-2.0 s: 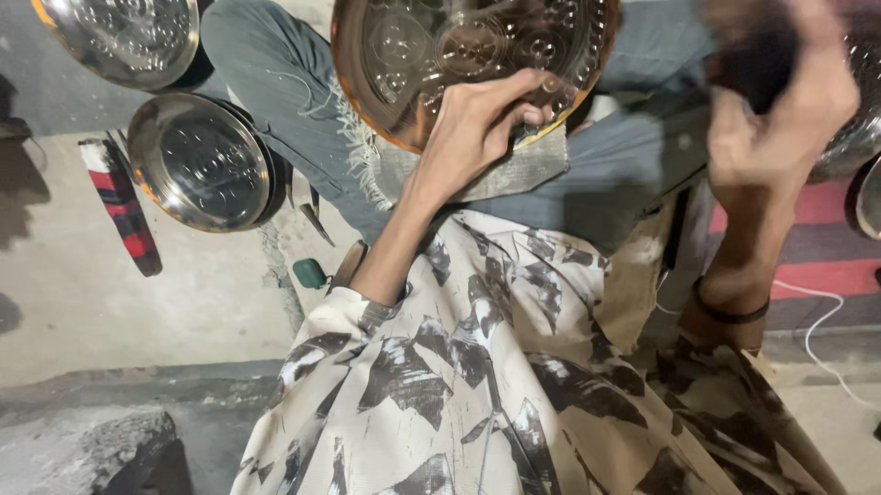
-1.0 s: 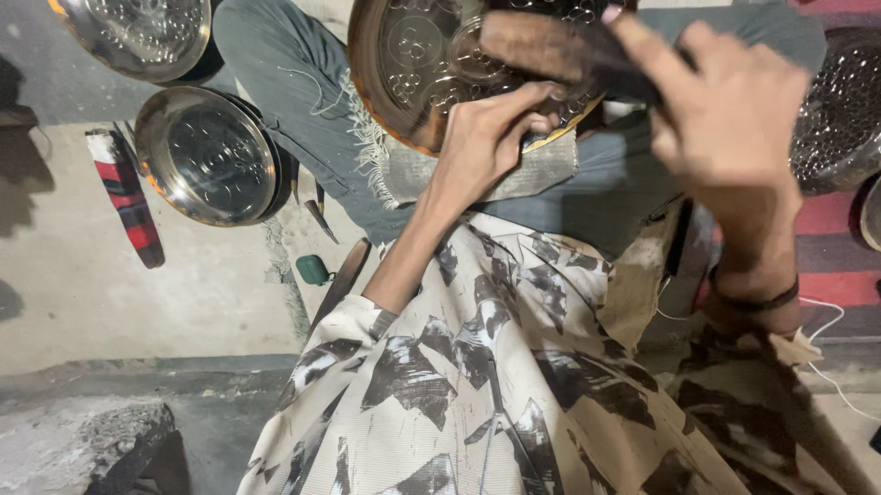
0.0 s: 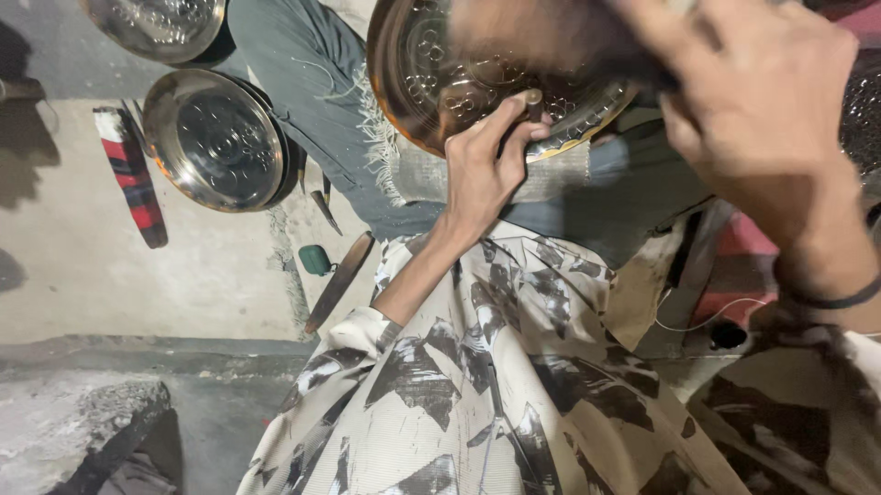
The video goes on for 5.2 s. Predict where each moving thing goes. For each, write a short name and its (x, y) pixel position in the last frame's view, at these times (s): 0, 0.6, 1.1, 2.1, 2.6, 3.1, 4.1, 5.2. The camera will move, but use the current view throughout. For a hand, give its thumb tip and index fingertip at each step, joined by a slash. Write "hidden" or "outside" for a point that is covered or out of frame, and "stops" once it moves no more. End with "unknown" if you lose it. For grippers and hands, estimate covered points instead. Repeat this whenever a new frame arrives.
dark wooden mallet stick: (571, 30) (614, 110) (602, 119) (642, 58) (513, 75) (557, 86) (664, 91) (662, 31)
small metal punch: (531, 102) (564, 122) (550, 118) (513, 105) (492, 113) (529, 114) (537, 88) (526, 88)
left hand: (525, 123)/(531, 96) (539, 136)/(558, 116) (532, 133)/(546, 119) (500, 123)/(509, 97) (490, 122)/(495, 100) (516, 133)/(524, 105) (516, 106)/(529, 80) (502, 106)/(518, 78)
right hand: (686, 86)/(599, 18) (641, 139)/(686, 66) (602, 156)/(635, 111) (634, 105)/(571, 45) (615, 53)/(554, 5) (610, 136)/(579, 68) (617, 110)/(671, 51) (627, 62)/(574, 22)

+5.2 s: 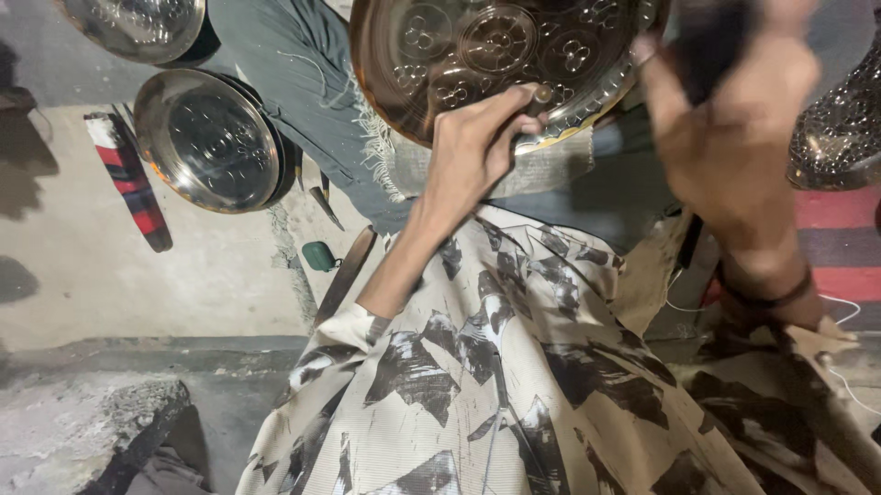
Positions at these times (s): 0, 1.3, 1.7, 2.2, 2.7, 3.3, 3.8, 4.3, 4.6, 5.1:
dark wooden mallet stick: (709, 41) (677, 150) (587, 171) (641, 167) (703, 144) (713, 111) (550, 92) (575, 123) (668, 138) (747, 176)
small metal punch: (541, 98) (542, 149) (546, 181) (545, 166) (548, 164) (534, 152) (484, 152) (474, 163) (524, 152) (533, 144)
left hand: (515, 118)/(532, 87) (531, 174)/(542, 146) (514, 188)/(549, 174) (527, 182)/(543, 161) (513, 178)/(543, 161) (510, 172)/(524, 149) (486, 167)/(488, 149) (486, 168)/(489, 148) (518, 171)/(528, 135) (520, 167)/(527, 139)
right hand: (664, 74)/(604, 33) (637, 179)/(681, 126) (615, 203)/(630, 153) (605, 191)/(684, 139) (630, 173)/(665, 129) (629, 178)/(599, 135) (650, 129)/(571, 103) (651, 169)/(598, 98) (636, 190)/(705, 125) (647, 187)/(719, 113)

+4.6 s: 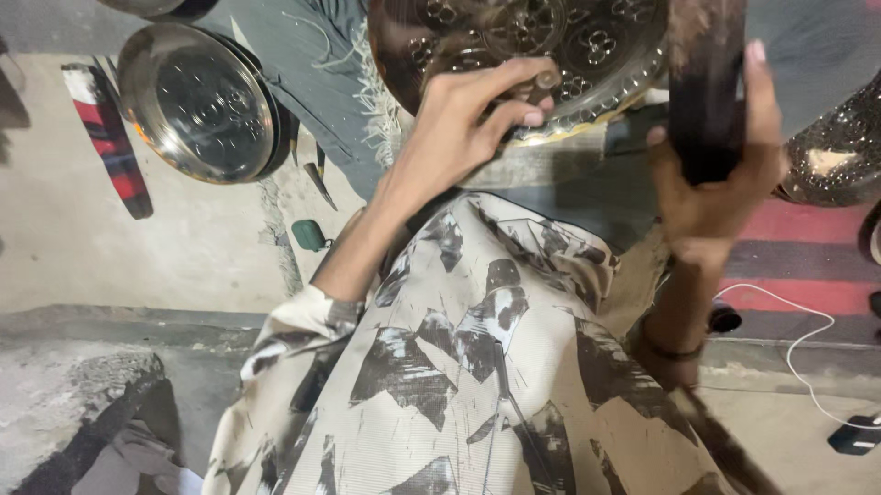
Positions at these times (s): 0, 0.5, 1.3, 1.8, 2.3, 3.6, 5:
dark wooden mallet stick: (706, 80) (799, 119) (696, 133) (749, 110) (738, 109) (555, 34) (697, 102)
small metal punch: (542, 84) (552, 79) (580, 104) (589, 87) (585, 97) (504, 74) (582, 83)
left hand: (533, 108)/(549, 62) (534, 109)/(547, 72) (539, 117)/(580, 94) (545, 102)/(584, 71) (539, 107)/(584, 84) (502, 82)/(507, 53) (546, 108)/(581, 83)
right hand: (660, 144)/(753, 62) (676, 136)/(779, 38) (662, 160)/(736, 97) (667, 165)/(750, 108) (685, 130)/(817, 70) (678, 47)/outside (643, 157)/(727, 93)

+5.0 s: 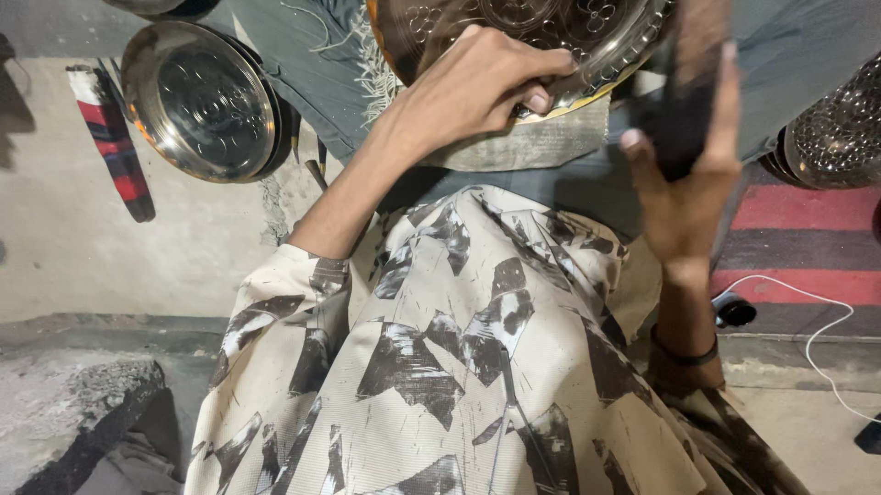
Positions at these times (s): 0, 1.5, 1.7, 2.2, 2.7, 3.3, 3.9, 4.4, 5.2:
round metal plate with embossed flowers: (520, 11) (520, 11) (520, 11) (520, 11) (520, 11) (536, 3) (518, 33) (518, 23) (522, 27)
dark wooden mallet stick: (691, 83) outside outside (521, 73) outside outside (726, 65) (745, 56) outside
small metal punch: (571, 66) (536, 47) (500, 62) (479, 72) (516, 44) (453, 70) (327, 105) (313, 79) (317, 63)
left hand: (535, 93)/(569, 65) (500, 80)/(523, 38) (496, 72)/(508, 45) (477, 91)/(484, 75) (502, 29)/outside (487, 39)/(500, 17) (368, 82)/(343, 101) (374, 62)/(338, 75) (379, 61)/(333, 72)
right hand: (637, 143)/(721, 72) (662, 30)/outside (639, 14)/outside (629, 86)/(552, 4) outside outside (615, 105)/(679, 69) (627, 79)/(688, 49) outside

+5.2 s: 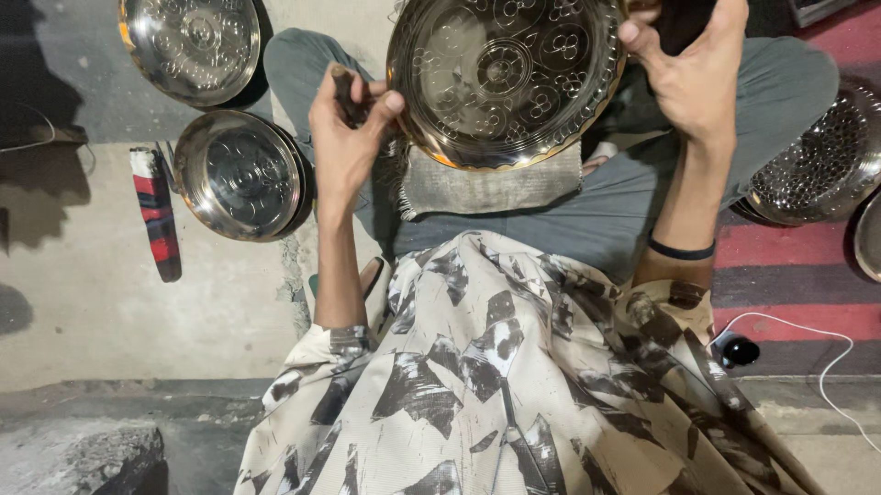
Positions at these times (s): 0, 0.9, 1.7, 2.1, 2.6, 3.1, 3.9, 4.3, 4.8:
round metal plate with embossed flowers: (504, 66) (515, 61) (504, 61) (509, 50) (512, 39) stops
dark wooden mallet stick: (686, 19) (703, 17) (699, 7) outside (761, 52) (768, 30) outside (657, 43) (782, 14)
small metal punch: (347, 94) (353, 21) (357, 0) outside (314, 22) (563, 65) (574, 77) (583, 78) (601, 77)
left hand: (395, 90)/(359, 102) (407, 5)/(365, 39) unknown
right hand: (617, 24)/outside (633, 34)/outside (622, 41)/(657, 1) (637, 21)/outside (723, 41)/(771, 13) (705, 30)/outside (711, 25)/outside (745, 66)/(716, 2) (724, 57)/outside

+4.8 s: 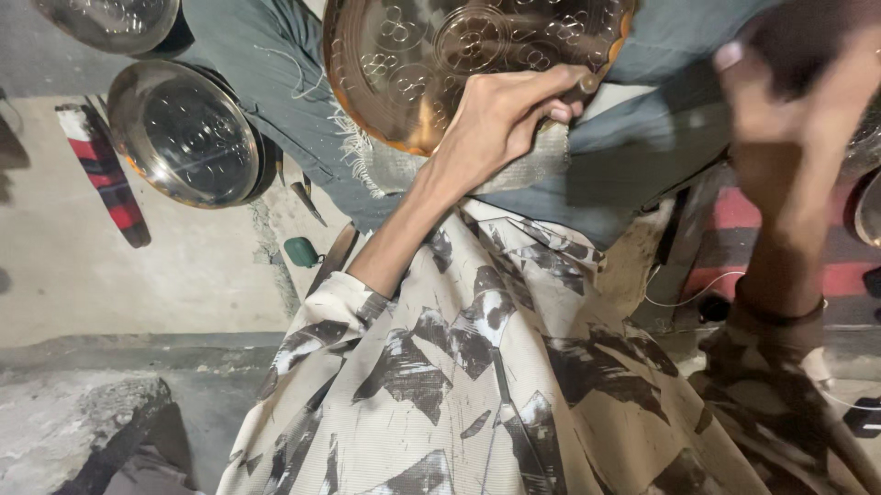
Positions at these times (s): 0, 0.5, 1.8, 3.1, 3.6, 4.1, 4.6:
dark wooden mallet stick: (805, 44) (819, 77) (584, 8) (641, 14) (813, 69) (759, 60) (782, 9)
small metal punch: (582, 87) (551, 91) (507, 79) (541, 65) (579, 85) (562, 70) (567, 78)
left hand: (553, 101)/(585, 71) (542, 99)/(562, 71) (513, 93)/(514, 70) (532, 91)/(541, 48) (543, 108)/(576, 74) (546, 96)/(561, 54) (532, 98)/(559, 65)
right hand: (728, 79)/outside (751, 105)/(873, 43) (693, 52)/outside (734, 80)/outside (704, 112)/(748, 5) (700, 94)/(768, 19) (693, 66)/outside

